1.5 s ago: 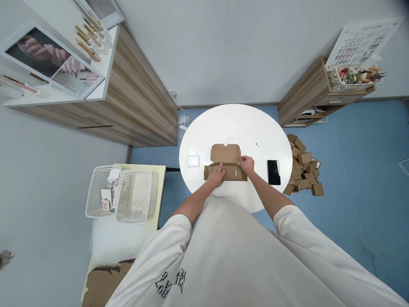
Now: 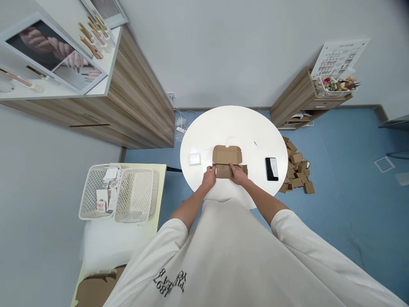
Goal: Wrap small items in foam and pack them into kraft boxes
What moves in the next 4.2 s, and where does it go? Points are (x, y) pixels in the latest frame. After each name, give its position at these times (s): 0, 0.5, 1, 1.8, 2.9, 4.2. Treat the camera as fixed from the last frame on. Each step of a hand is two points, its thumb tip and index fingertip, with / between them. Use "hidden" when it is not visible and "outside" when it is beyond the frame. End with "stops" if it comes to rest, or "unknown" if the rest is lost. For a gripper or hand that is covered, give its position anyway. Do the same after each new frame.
left hand: (214, 175)/(216, 168) (219, 180)/(221, 172) (218, 178)/(219, 174) (217, 178)/(222, 166) (218, 179)/(223, 167) (211, 169)/(211, 161)
right hand: (231, 179)/(231, 163) (232, 179)/(231, 162) (232, 179)/(231, 163) (244, 179)/(245, 167) (234, 180)/(236, 176) (235, 179)/(232, 165)

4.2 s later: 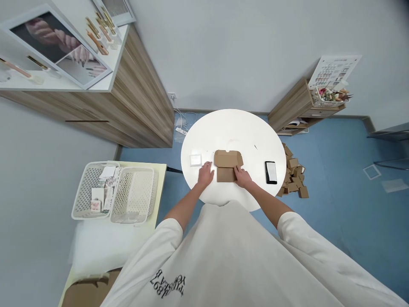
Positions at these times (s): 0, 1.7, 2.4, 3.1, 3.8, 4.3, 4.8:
white foam-wrapped packet: (196, 159) (230, 175) (230, 175) (230, 175) hidden hidden hidden
right hand: (236, 181)/(233, 167) (237, 181)/(234, 168) (239, 175)/(242, 166) (253, 158)/(245, 158) (238, 178)/(238, 171) (236, 184)/(236, 174) (241, 173)/(239, 166)

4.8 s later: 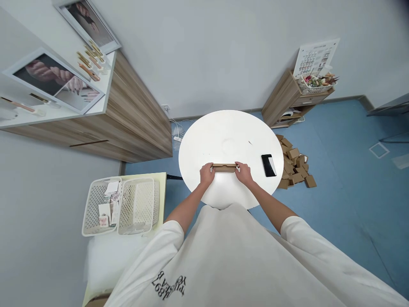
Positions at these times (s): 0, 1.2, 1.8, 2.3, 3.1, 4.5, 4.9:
brown kraft box: (224, 168) (225, 168) (224, 167) (223, 171) (233, 170) (312, 180) hidden
left hand: (214, 169)/(214, 163) (215, 171)/(216, 163) (215, 169)/(211, 160) (214, 179)/(215, 176) (227, 181)/(228, 172) (307, 183)/(305, 175) (295, 180)/(296, 174)
right hand: (237, 169)/(235, 163) (236, 170)/(234, 162) (234, 168)/(237, 159) (233, 177)/(234, 171) (240, 179)/(240, 175) (321, 185)/(317, 181) (309, 181)/(305, 177)

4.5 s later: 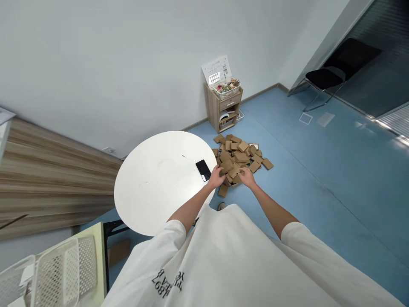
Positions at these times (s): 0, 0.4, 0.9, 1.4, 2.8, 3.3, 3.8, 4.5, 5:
clear hinged plastic case: hidden hidden hidden hidden outside outside outside (77, 252) (150, 205)
left hand: (225, 176)/(224, 169) (215, 178)/(215, 172) (179, 199)/(178, 190) (127, 242)/(126, 232) outside outside outside (77, 264)/(73, 253) (147, 215)/(143, 207)
right hand: (239, 173)/(239, 170) (228, 174)/(226, 171) (194, 187)/(192, 184) (144, 225)/(142, 221) outside outside outside (83, 249)/(88, 244) (156, 203)/(156, 200)

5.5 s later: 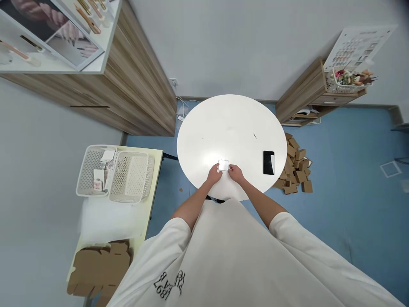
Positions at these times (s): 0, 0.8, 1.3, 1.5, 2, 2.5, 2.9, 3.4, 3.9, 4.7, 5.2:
clear hinged plastic case: (224, 165) (222, 163) (222, 163) (222, 163) (222, 162) (222, 163) (222, 161) (223, 158) stops
left hand: (221, 173)/(220, 165) (218, 164)/(218, 160) (217, 163)/(218, 162) (218, 162)/(218, 162) (218, 162)/(219, 162) (218, 163)/(218, 162) (217, 170)/(215, 162) (220, 173)/(219, 164) (209, 182)/(209, 174) (131, 185)/(132, 178) (97, 184)/(100, 177)
right hand: (230, 170)/(228, 167) (230, 164)/(226, 162) (228, 163)/(224, 163) (228, 163)/(224, 163) (229, 166)/(225, 165) (229, 165)/(226, 164) (230, 161)/(230, 156) (228, 170)/(226, 165) (231, 180)/(228, 174) (170, 177)/(166, 176) (126, 181)/(123, 181)

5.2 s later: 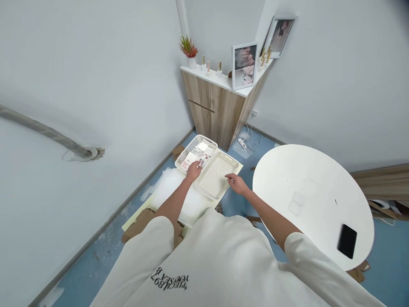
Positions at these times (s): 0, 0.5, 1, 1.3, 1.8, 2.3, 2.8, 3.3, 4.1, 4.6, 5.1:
card of press-on nails: hidden hidden hidden (201, 149) (210, 152) (258, 173) (308, 205) (306, 211) (302, 208) stops
left hand: (200, 167)/(201, 162) (200, 157)/(202, 156) (199, 156)/(202, 152) (200, 157)/(202, 151) (208, 157)/(209, 149) (252, 177)/(259, 169) (298, 205)/(303, 198) (294, 211)/(291, 205) (297, 202)/(294, 195) (298, 200)/(295, 192) (293, 206)/(297, 201)
right hand: (229, 179)/(224, 176) (221, 171)/(217, 169) (222, 170)/(218, 168) (224, 171)/(219, 169) (225, 169)/(221, 166) (262, 176)/(262, 172) (309, 209)/(307, 206) (308, 215)/(306, 212) (312, 209)/(309, 203) (316, 204)/(311, 201) (316, 211)/(309, 207)

